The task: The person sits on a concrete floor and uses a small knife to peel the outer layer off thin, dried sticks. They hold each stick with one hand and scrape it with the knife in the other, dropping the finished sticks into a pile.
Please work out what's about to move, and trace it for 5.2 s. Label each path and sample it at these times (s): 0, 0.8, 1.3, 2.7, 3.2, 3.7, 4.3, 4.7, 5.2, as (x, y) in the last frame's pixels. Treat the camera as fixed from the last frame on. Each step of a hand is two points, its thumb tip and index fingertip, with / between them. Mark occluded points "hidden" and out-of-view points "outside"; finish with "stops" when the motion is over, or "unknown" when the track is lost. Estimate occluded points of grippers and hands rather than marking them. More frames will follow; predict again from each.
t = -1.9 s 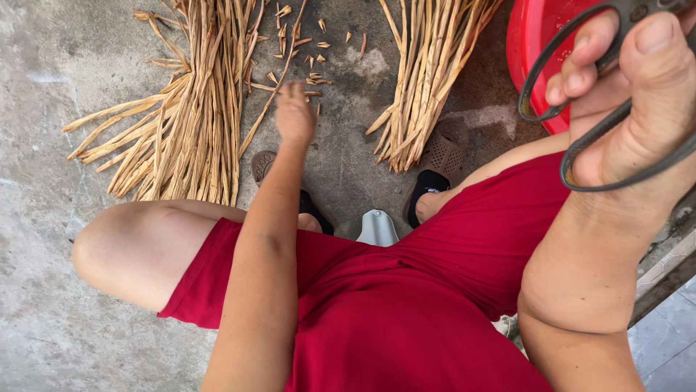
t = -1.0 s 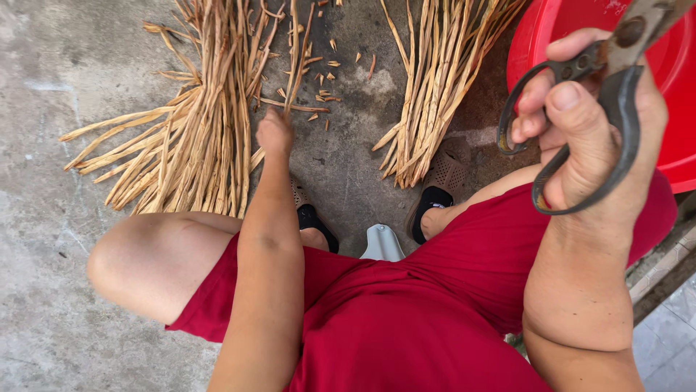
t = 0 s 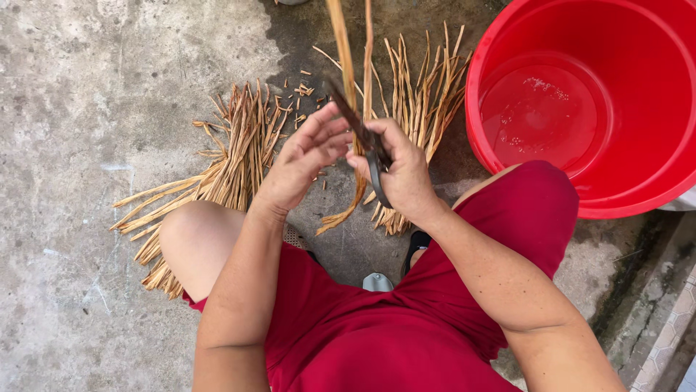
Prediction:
dark metal scissors: (368, 142) (335, 171) (369, 133) (352, 147) (347, 141) (406, 96) (329, 231) (336, 229) (403, 105)
pair of dried tan stalks: (358, 125) (299, 124) (267, 136) (299, 147) (304, 148) (385, 111) (243, 126) (233, 126) (333, 153)
left hand: (337, 153)/(343, 108) (285, 115)/(296, 81) (266, 113)/(284, 99) (311, 135)/(315, 128) (303, 121)/(318, 104) (326, 129)/(346, 151) (215, 76)/(218, 62) (208, 79)/(210, 59) (339, 149)/(340, 137)
right hand: (349, 160)/(361, 135) (321, 192)/(324, 169) (349, 168)/(359, 129) (340, 181)/(356, 145) (326, 175)/(334, 140) (365, 122)/(375, 104) (338, 247)/(325, 227) (354, 235)/(334, 223) (366, 134)/(384, 104)

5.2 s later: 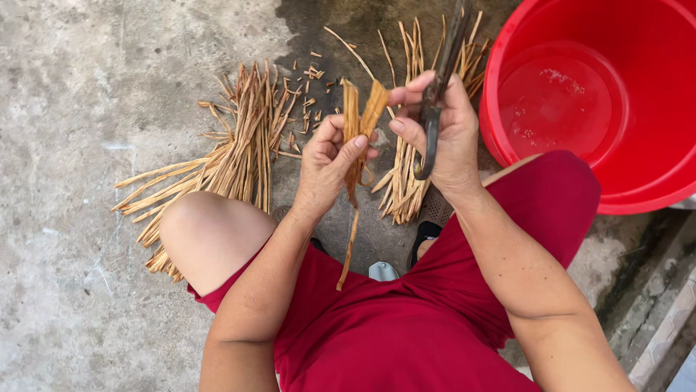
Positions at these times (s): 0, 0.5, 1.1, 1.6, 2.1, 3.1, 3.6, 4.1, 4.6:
dark metal scissors: (435, 93) (430, 110) (413, 124) (403, 128) (413, 123) (428, 99) (370, 129) (366, 132) (365, 136)
pair of dried tan stalks: (356, 142) (346, 133) (340, 143) (338, 144) (336, 144) (354, 127) (307, 135) (305, 132) (299, 131)
left hand: (360, 137)/(361, 124) (366, 132)/(359, 122) (373, 137)/(367, 127) (369, 143)/(365, 139) (367, 140)/(360, 136) (381, 131)/(376, 121) (336, 119)/(332, 113) (334, 119)/(331, 115) (330, 117)/(329, 114)
right hand: (392, 122)/(414, 91) (392, 123)/(417, 96) (382, 129)/(404, 101) (380, 138)/(396, 111) (384, 138)/(400, 115) (385, 126)/(410, 97) (350, 170)/(364, 114) (342, 174)/(363, 125) (346, 171)/(357, 134)

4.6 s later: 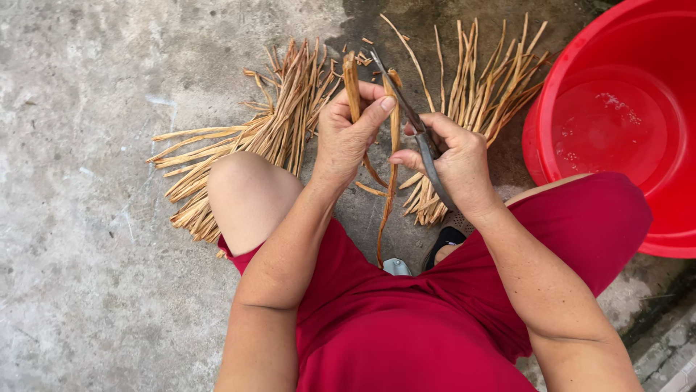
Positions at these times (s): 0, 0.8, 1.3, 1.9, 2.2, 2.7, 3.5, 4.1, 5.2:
dark metal scissors: (419, 128) (433, 82) (424, 71) (494, 81) (475, 73) (498, 84) (492, 93) (483, 104) (415, 112)
pair of dried tan stalks: (356, 112) (350, 90) (380, 93) (414, 99) (405, 113) (424, 128) (425, 136) (419, 139) (388, 127)
left hand: (389, 103)/(389, 100) (371, 75)/(370, 75) (396, 97)/(380, 82) (358, 70)/(354, 62) (395, 102)/(394, 93) (425, 99)/(428, 88) (432, 110)/(423, 91) (423, 115)/(414, 101) (377, 80)/(374, 82)
right hand: (393, 160)/(410, 126) (398, 94)/(415, 74) (387, 91)/(402, 67) (478, 51)/(488, 43) (423, 97)/(456, 65) (444, 100)/(473, 70) (440, 104)/(469, 76) (432, 109)/(466, 82) (376, 147)/(413, 94)

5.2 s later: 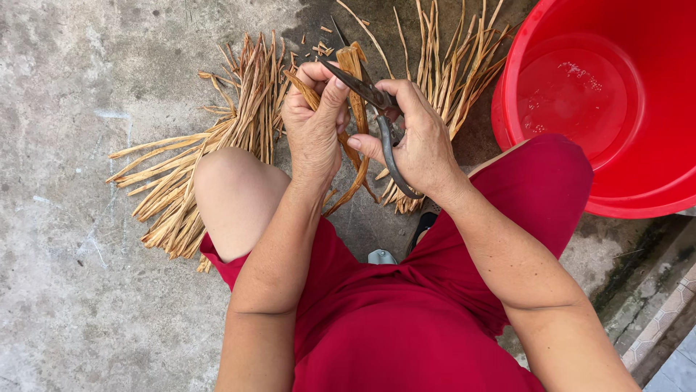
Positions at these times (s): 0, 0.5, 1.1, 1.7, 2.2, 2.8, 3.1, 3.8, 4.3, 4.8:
dark metal scissors: (383, 107) (374, 106) (372, 105) (469, 89) (625, 121) (649, 127) (601, 112) (533, 55) (547, 55) (535, 84)
pair of dried tan stalks: (358, 125) (354, 123) (347, 127) (333, 90) (509, 120) (432, 137) hidden hidden hidden hidden
left hand: (340, 78)/(337, 80) (333, 74)/(333, 76) (333, 75)/(331, 75) (344, 80)/(348, 75) (513, 125)/(533, 125) (421, 210)/(443, 201) (382, 158)/(394, 147) (264, 149)/(258, 151) (278, 156)/(264, 153) (275, 150)/(267, 151)
right hand: (348, 146)/(379, 88) (340, 145)/(372, 96) (343, 135)/(365, 109) (434, 78)/(442, 66) (629, 70)/(630, 79) (646, 100)/(633, 108) (602, 87)/(596, 94) (508, 76)/(520, 66) (506, 74)/(522, 65) (505, 78)/(515, 69)

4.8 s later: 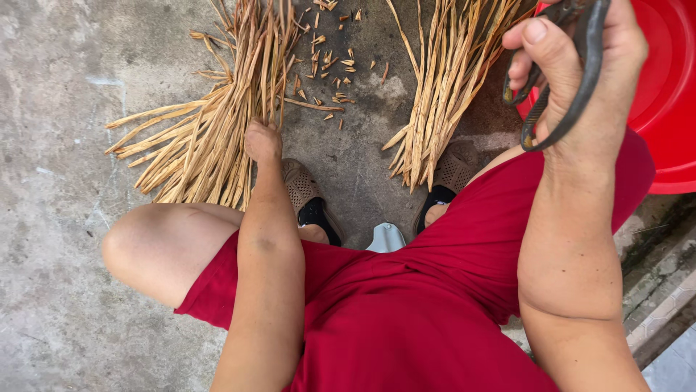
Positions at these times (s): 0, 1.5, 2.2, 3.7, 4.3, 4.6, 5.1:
dark metal scissors: (571, 33) (364, 106) (437, 57) (491, 30) (397, 62) (501, 48) (348, 180)
pair of dried tan stalks: (272, 76) (352, 33) (304, 28) (318, 44) (378, 20) (461, 49) (286, 40)
left hand: (272, 118)/(263, 119) (334, 5)/outside (304, 34)/(313, 16) (318, 56)/(320, 33) (334, 45)/(336, 11) (354, 56)/(385, 83) outside
right hand: (533, 25)/(547, 13) (344, 128)/(359, 97) (401, 89)/(417, 47) (440, 54)/(464, 30) (369, 62)/(379, 47) (427, 70)/(444, 44) (355, 192)/(343, 175)

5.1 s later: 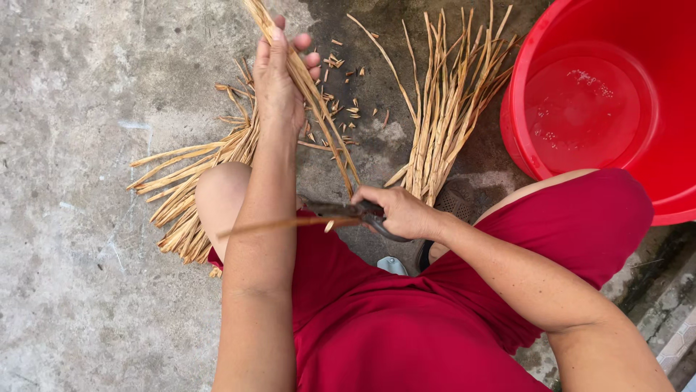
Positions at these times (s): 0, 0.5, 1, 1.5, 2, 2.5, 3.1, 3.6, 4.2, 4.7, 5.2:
dark metal scissors: (359, 211) (451, 124) (517, 96) (503, 96) (473, 104) (451, 111) (464, 105) (415, 119) (412, 124) (427, 104) (469, 89)
pair of dried tan stalks: (308, 93) (349, 97) (419, 109) (388, 115) (377, 117) (377, 120) (376, 119) (338, 109) (335, 105) (358, 111) (407, 118)
left hand: (275, 32)/(282, 19) (357, 63)/(350, 57) (432, 121)/(434, 114) (430, 123)/(424, 109) (420, 117)/(416, 108) (413, 121)/(409, 116) (417, 116)/(413, 111) (376, 95)/(373, 92) (371, 90)/(369, 92) (397, 103)/(395, 95) (420, 127)/(415, 113)
right hand: (365, 222)/(354, 207) (422, 130)/(435, 108) (466, 104)/(500, 78) (449, 107)/(486, 80) (432, 110)/(464, 86) (425, 117)/(450, 92) (430, 113)/(456, 90) (389, 159)/(416, 107) (382, 157)/(407, 119) (397, 129)/(412, 105) (422, 103)/(448, 79)

